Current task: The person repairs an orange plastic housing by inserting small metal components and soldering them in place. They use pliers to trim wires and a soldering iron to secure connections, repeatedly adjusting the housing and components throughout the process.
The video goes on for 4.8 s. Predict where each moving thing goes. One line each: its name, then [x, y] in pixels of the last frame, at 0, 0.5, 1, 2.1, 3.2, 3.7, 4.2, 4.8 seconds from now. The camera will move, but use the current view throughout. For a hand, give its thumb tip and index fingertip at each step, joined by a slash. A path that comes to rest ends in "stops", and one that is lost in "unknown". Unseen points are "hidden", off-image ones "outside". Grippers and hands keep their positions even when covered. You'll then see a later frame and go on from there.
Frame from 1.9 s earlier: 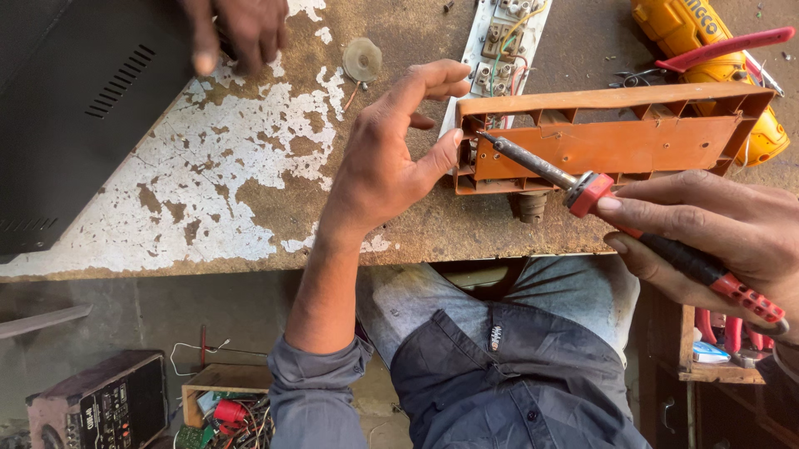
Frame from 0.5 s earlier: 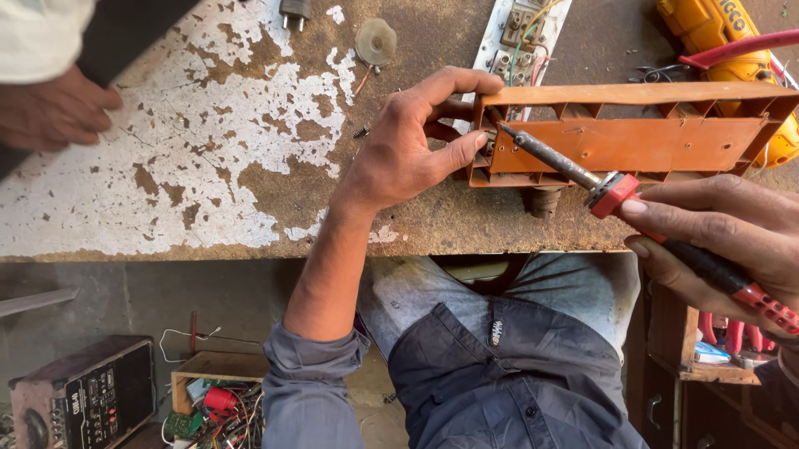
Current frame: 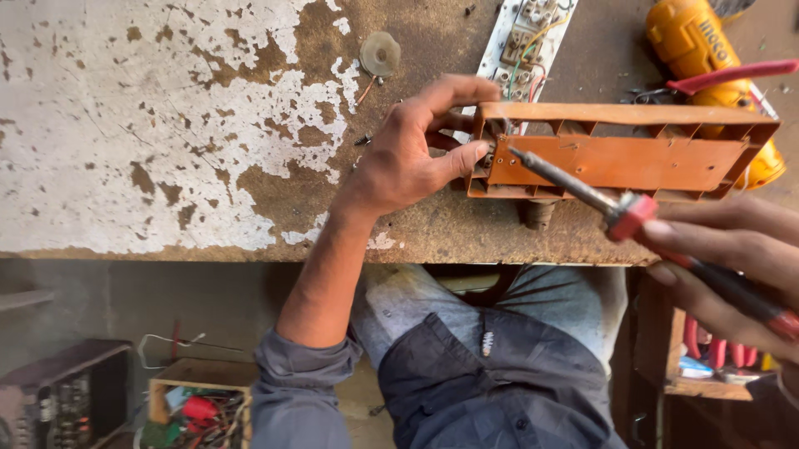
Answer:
orange plastic housing: [621, 155] [597, 156] [614, 151] [621, 149] [607, 153] stops
red and black soldering iron: [643, 224] [635, 206] [622, 220] [609, 227] [616, 220] [615, 215] [621, 216] [629, 214]
left hand: [488, 148]/[490, 87] [487, 155]/[481, 110] [494, 152]/[487, 101] [499, 150]/[494, 99] stops
right hand: [670, 272]/[670, 238] [661, 252]/[655, 210] [638, 246]/[634, 212] [613, 254]/[610, 223] [625, 255]/[616, 220] [623, 253]/[614, 213] [627, 256]/[622, 216] [642, 253]/[628, 210]

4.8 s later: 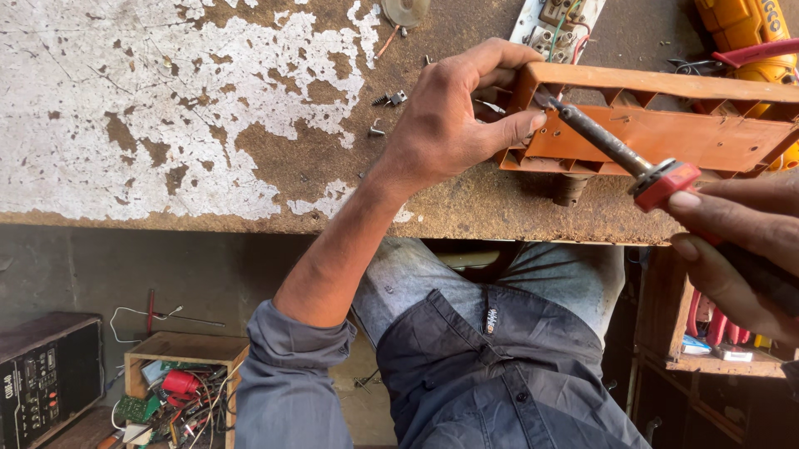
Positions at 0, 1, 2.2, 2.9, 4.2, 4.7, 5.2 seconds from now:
orange plastic housing: [658, 127] [655, 127] [665, 129] [674, 132] hidden [670, 132] [671, 140]
red and black soldering iron: [677, 195] [665, 194] [665, 218] [733, 214] outside hidden hidden
right hand: [685, 236]/[678, 190] [671, 238]/[667, 198] [662, 244]/[666, 219] [711, 252]/[716, 226] outside [693, 189]/outside [678, 200]/outside

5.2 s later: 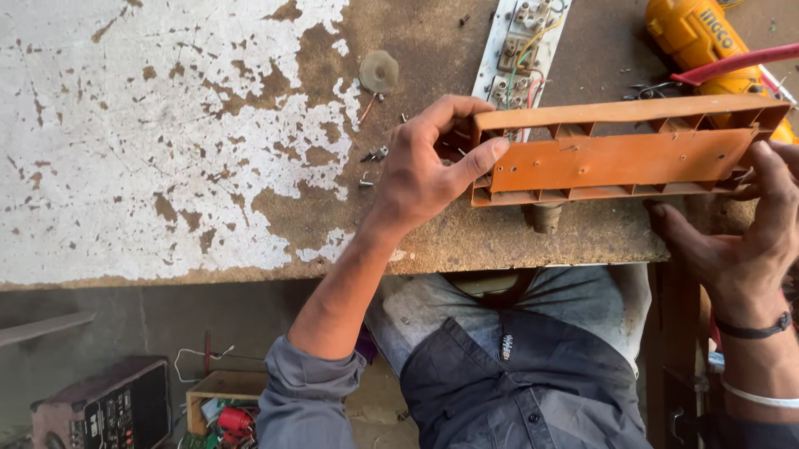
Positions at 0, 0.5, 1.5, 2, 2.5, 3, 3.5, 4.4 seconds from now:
left hand: [500, 151]/[487, 119] [485, 142]/[491, 117] [380, 94]/[401, 118] [431, 123]/[437, 132] [501, 161]/[496, 101] [497, 141]/[502, 120] [455, 107]/[459, 119] [512, 191]/[485, 139]
right hand: [661, 204]/[757, 153] [668, 204]/[764, 156] [668, 205]/[769, 155] stops

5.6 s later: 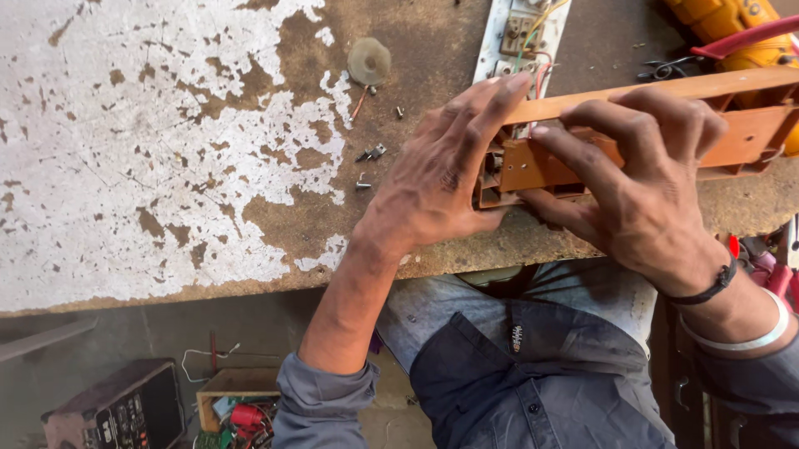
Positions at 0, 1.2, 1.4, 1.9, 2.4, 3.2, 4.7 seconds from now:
orange plastic housing: [637, 140] [626, 151] [627, 151] [627, 151] [624, 150] [628, 152] [655, 163]
left hand: [513, 218]/[508, 89] [512, 210]/[522, 115] [510, 210]/[522, 116] [511, 208]/[523, 118] [515, 214]/[508, 111] [521, 214]/[507, 110] [528, 180]/[492, 143]
right hand: [527, 199]/[543, 136] [527, 205]/[543, 145] [525, 204]/[541, 145] [528, 205]/[542, 145] [533, 208]/[542, 140] [561, 214]/[526, 192] outside

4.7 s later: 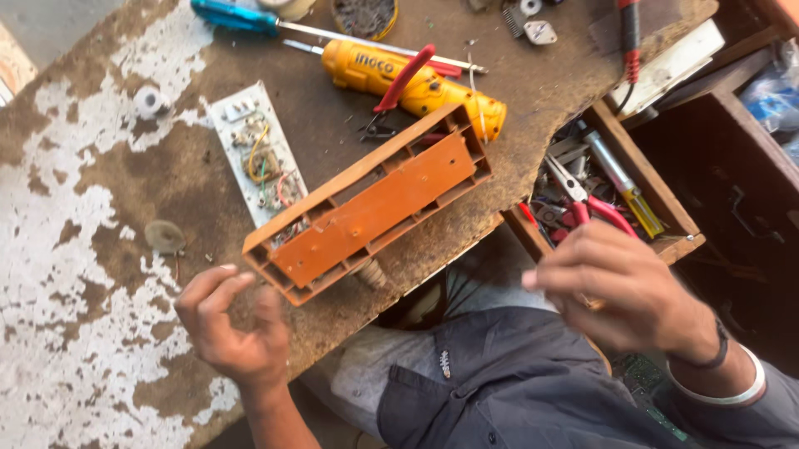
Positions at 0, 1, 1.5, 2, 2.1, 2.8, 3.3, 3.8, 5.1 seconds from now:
orange plastic housing: [371, 206] [372, 196] [373, 196] [369, 197] [371, 195] [367, 195] [368, 188] stops
red-handled long-nose pliers: [583, 205] [625, 160] [615, 152] [615, 152] [615, 152] [601, 152] [586, 151] [590, 155] [591, 148]
red-handled side cutters: hidden [568, 220] [569, 220] [584, 188] [584, 185] [571, 161] stops
left hand: [280, 284]/[240, 275] [353, 273]/[274, 220] [350, 272]/[270, 221] [347, 276]/[269, 226] stops
right hand: [550, 296]/[529, 284] [620, 183]/[626, 163] [566, 218]/[572, 181] [587, 199]/[579, 171] [572, 214]/[568, 184] [600, 226]/[612, 208] [576, 232]/[583, 200] [591, 247]/[589, 229] [572, 266]/[540, 188]

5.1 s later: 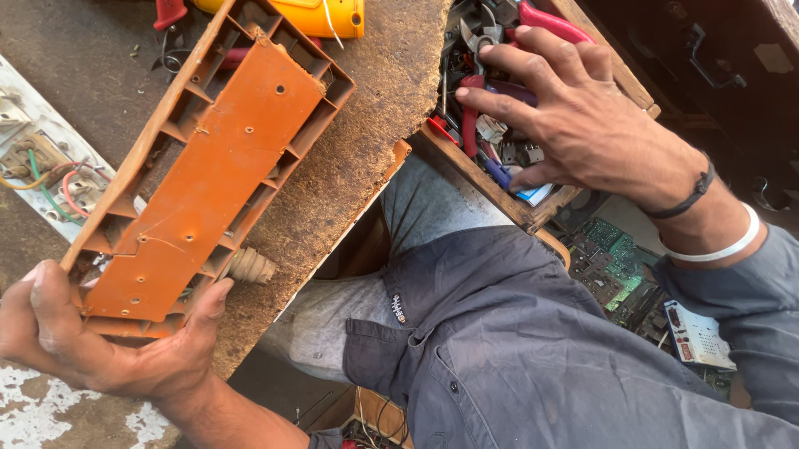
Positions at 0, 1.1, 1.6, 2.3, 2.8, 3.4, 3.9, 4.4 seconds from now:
orange plastic housing: [206, 172] [205, 183] [200, 190] [201, 186] [205, 183] [205, 180] [206, 191] [208, 193]
red-handled side cutters: [478, 66] [490, 67] [490, 64] [493, 61] [496, 54] [502, 58] [498, 72] [484, 66]
right hand: [522, 189]/[465, 99] [514, 156]/[493, 142] [513, 165]/[491, 150] [519, 145]/[482, 125] [515, 144]/[498, 101] [530, 148]/[498, 120] [500, 160]/[471, 133] [460, 166]/[472, 140]

